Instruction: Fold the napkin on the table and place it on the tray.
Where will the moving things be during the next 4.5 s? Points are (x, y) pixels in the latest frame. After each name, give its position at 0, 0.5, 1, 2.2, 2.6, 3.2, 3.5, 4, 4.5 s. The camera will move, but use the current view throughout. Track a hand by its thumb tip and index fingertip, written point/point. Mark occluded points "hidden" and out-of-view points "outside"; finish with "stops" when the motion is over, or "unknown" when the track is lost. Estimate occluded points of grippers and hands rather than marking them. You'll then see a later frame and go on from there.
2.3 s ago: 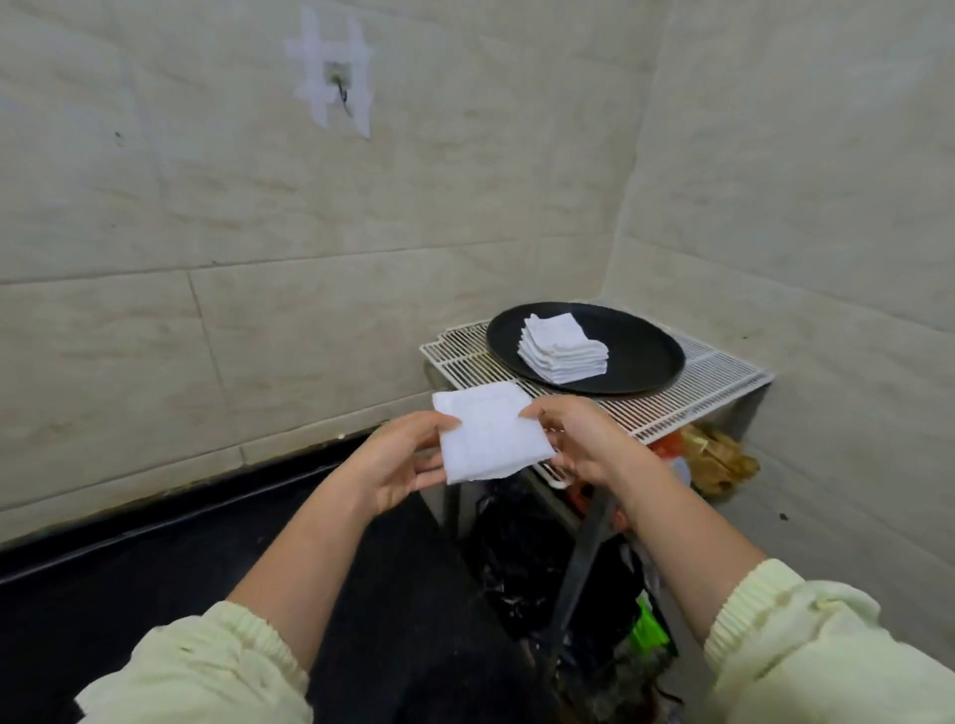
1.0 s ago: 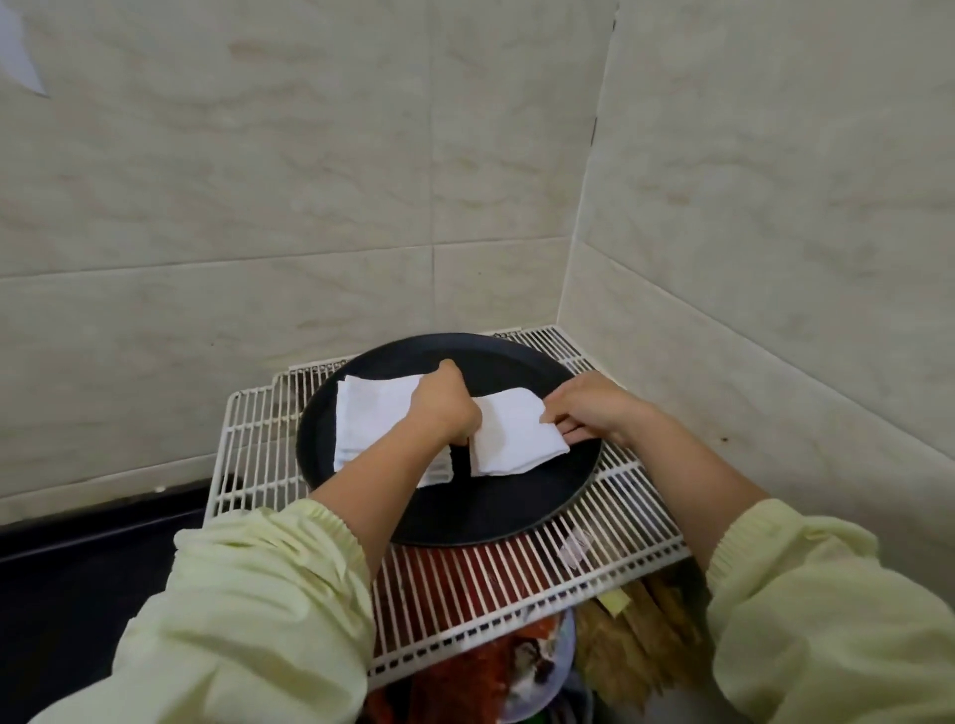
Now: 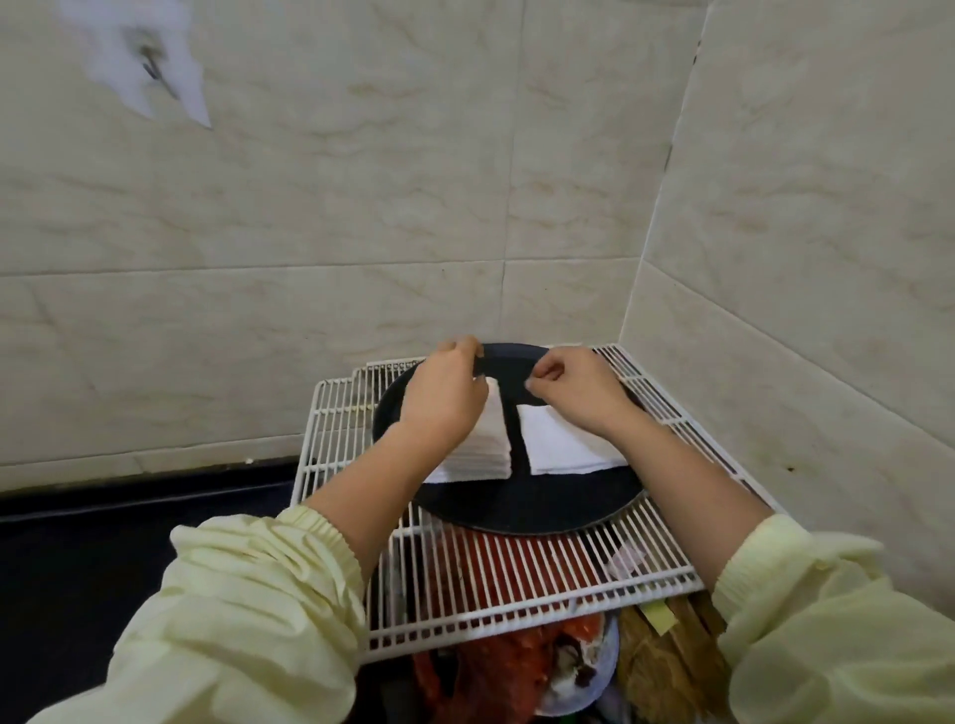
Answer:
left hand: (476, 371)/(477, 351) outside outside outside outside outside outside outside outside
right hand: (528, 382)/(530, 381) (82, 491)/(88, 477) outside outside outside outside outside outside outside

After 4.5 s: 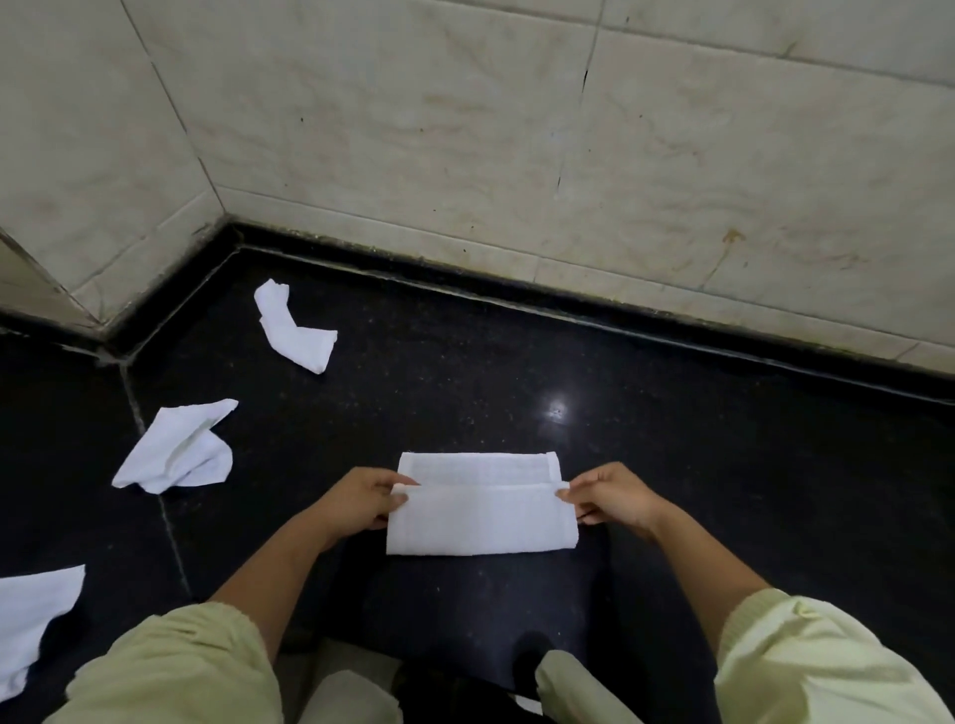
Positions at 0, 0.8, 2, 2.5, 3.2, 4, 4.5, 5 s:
white cloth napkin: (482, 506) (480, 498) (480, 494) (480, 492) (454, 489) (435, 478) (433, 490) (449, 501)
left hand: (405, 498)/(420, 490) (410, 452)/(410, 442) (416, 511)/(409, 491) (415, 512)/(411, 490) (398, 507)/(409, 484) (390, 487)/(398, 482) (382, 481)/(380, 482) (416, 499)/(414, 506)
right hand: (560, 494)/(555, 500) (555, 456)/(562, 474) (554, 501)/(579, 490) (546, 478)/(559, 491) (493, 467)/(506, 462) (398, 500)/(410, 490) (496, 482)/(493, 484) (470, 492)/(475, 493)

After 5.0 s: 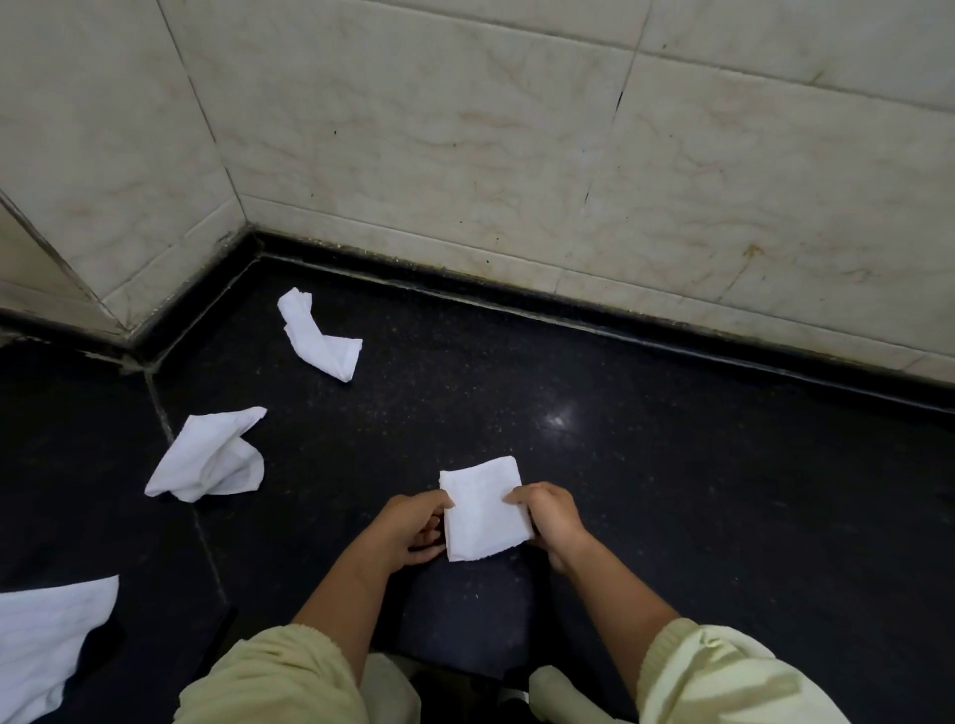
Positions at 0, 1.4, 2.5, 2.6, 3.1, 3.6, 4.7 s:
white cloth napkin: (485, 509) outside outside outside outside outside outside
left hand: (453, 506)/(450, 514) (932, 601)/(921, 556) outside outside outside outside outside
right hand: (506, 499)/(510, 501) outside outside outside outside outside outside

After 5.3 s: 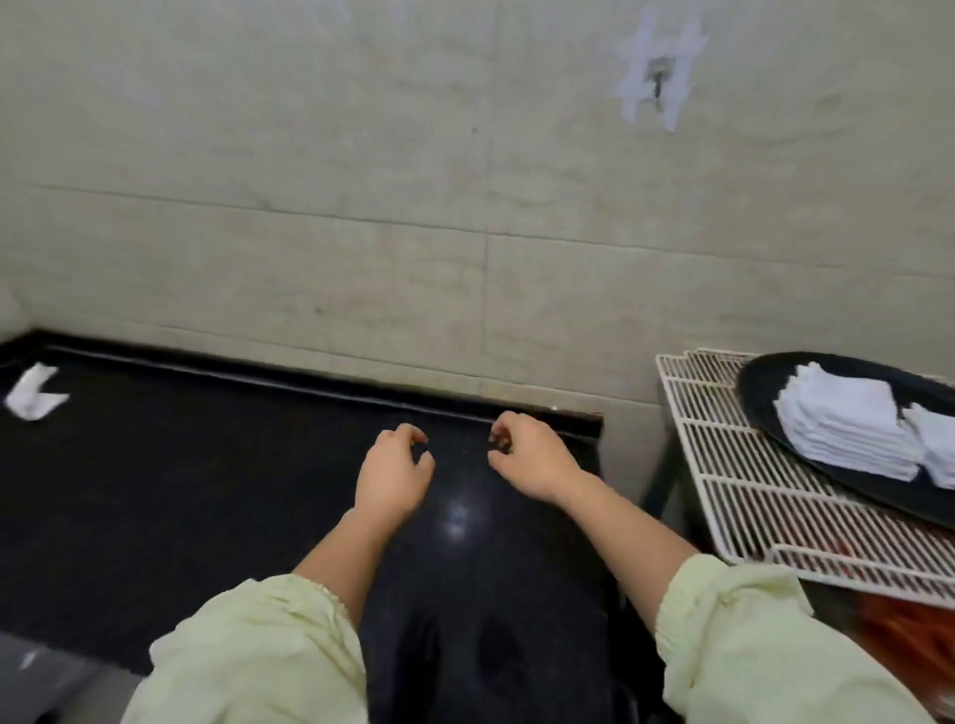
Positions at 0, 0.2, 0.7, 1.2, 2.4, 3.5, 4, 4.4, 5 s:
white cloth napkin: (31, 394) (31, 394) (31, 394) (31, 394) (6, 393) (67, 375) (65, 443) (71, 455) (68, 451)
left hand: (426, 449)/(421, 436) (279, 490)/(273, 474) outside outside outside/(2, 409) outside/(4, 356) outside/(3, 476) outside/(5, 483) outside
right hand: (489, 451)/(492, 436) (341, 485)/(351, 462) (69, 501)/(85, 471) outside/(11, 430) (12, 413)/(7, 421) (112, 346)/(103, 352) (85, 452)/(79, 466) (106, 475)/(105, 482) (122, 458)/(109, 462)

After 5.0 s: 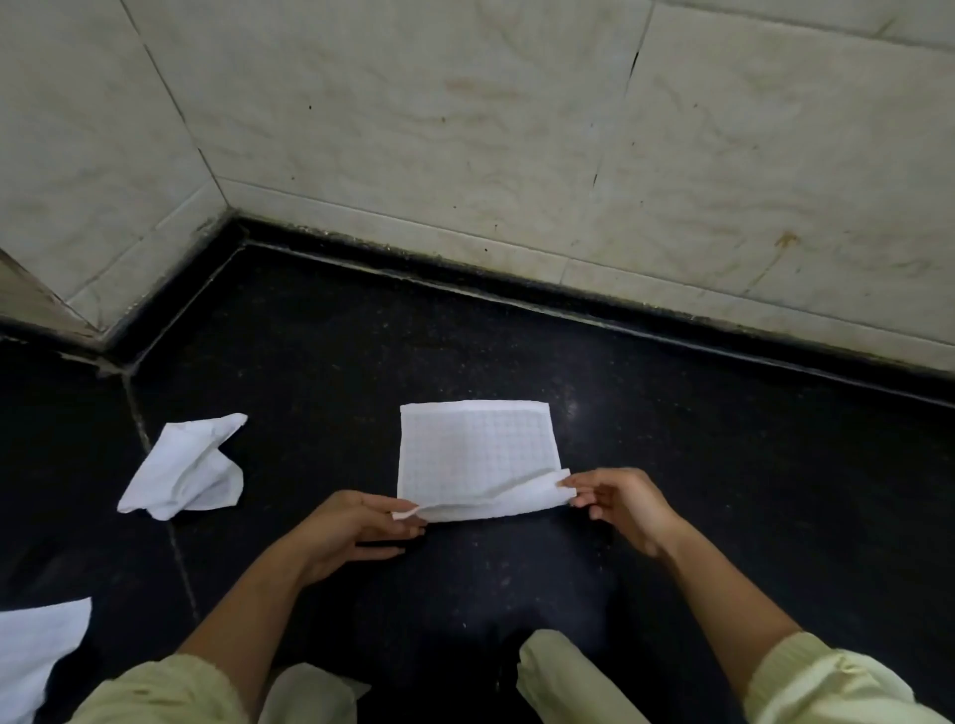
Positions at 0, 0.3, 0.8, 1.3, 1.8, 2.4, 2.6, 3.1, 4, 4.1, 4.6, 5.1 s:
white cloth napkin: (480, 460) (480, 444) (477, 430) (474, 424) (475, 422) (473, 430) (474, 433) (480, 438) (470, 455) (462, 453) (441, 451) (445, 457)
left hand: (402, 530)/(419, 514) (411, 460)/(411, 470) (411, 417)/(409, 426) (409, 406)/(403, 420) (421, 426)/(406, 426) (419, 467)/(405, 460) (414, 470)/(401, 455) (416, 477)/(402, 460) (432, 477)/(428, 463) (431, 478)/(427, 463) (419, 460)/(424, 462) (427, 473)/(420, 457)
right hand: (580, 483)/(563, 488) (561, 458)/(557, 446) (540, 434)/(541, 407) (532, 444)/(540, 396) (538, 439)/(528, 420) (541, 447)/(546, 459) (540, 452)/(555, 435) (545, 450)/(548, 454) (511, 436)/(521, 432) (493, 437)/(502, 433) (441, 464)/(439, 460) (494, 451)/(490, 449)

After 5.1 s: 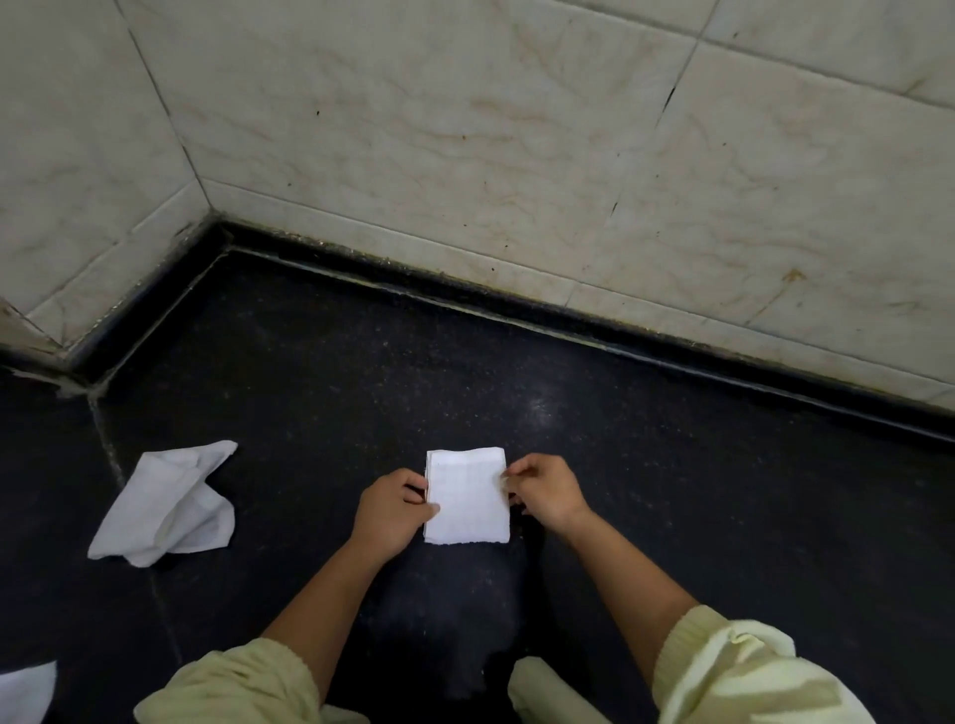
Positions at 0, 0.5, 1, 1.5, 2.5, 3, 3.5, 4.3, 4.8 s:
white cloth napkin: (467, 496) (469, 497) (473, 496) (490, 492) (811, 648) outside outside outside outside
left hand: (438, 507)/(429, 489) (431, 523)/(422, 495) (439, 500)/(432, 513) (461, 501)/(465, 497) (774, 628)/(775, 593) outside outside outside outside
right hand: (508, 483)/(505, 482) (509, 528)/(519, 514) (495, 490)/(504, 496) (519, 493)/(499, 481) (863, 688)/(846, 641) outside outside outside outside

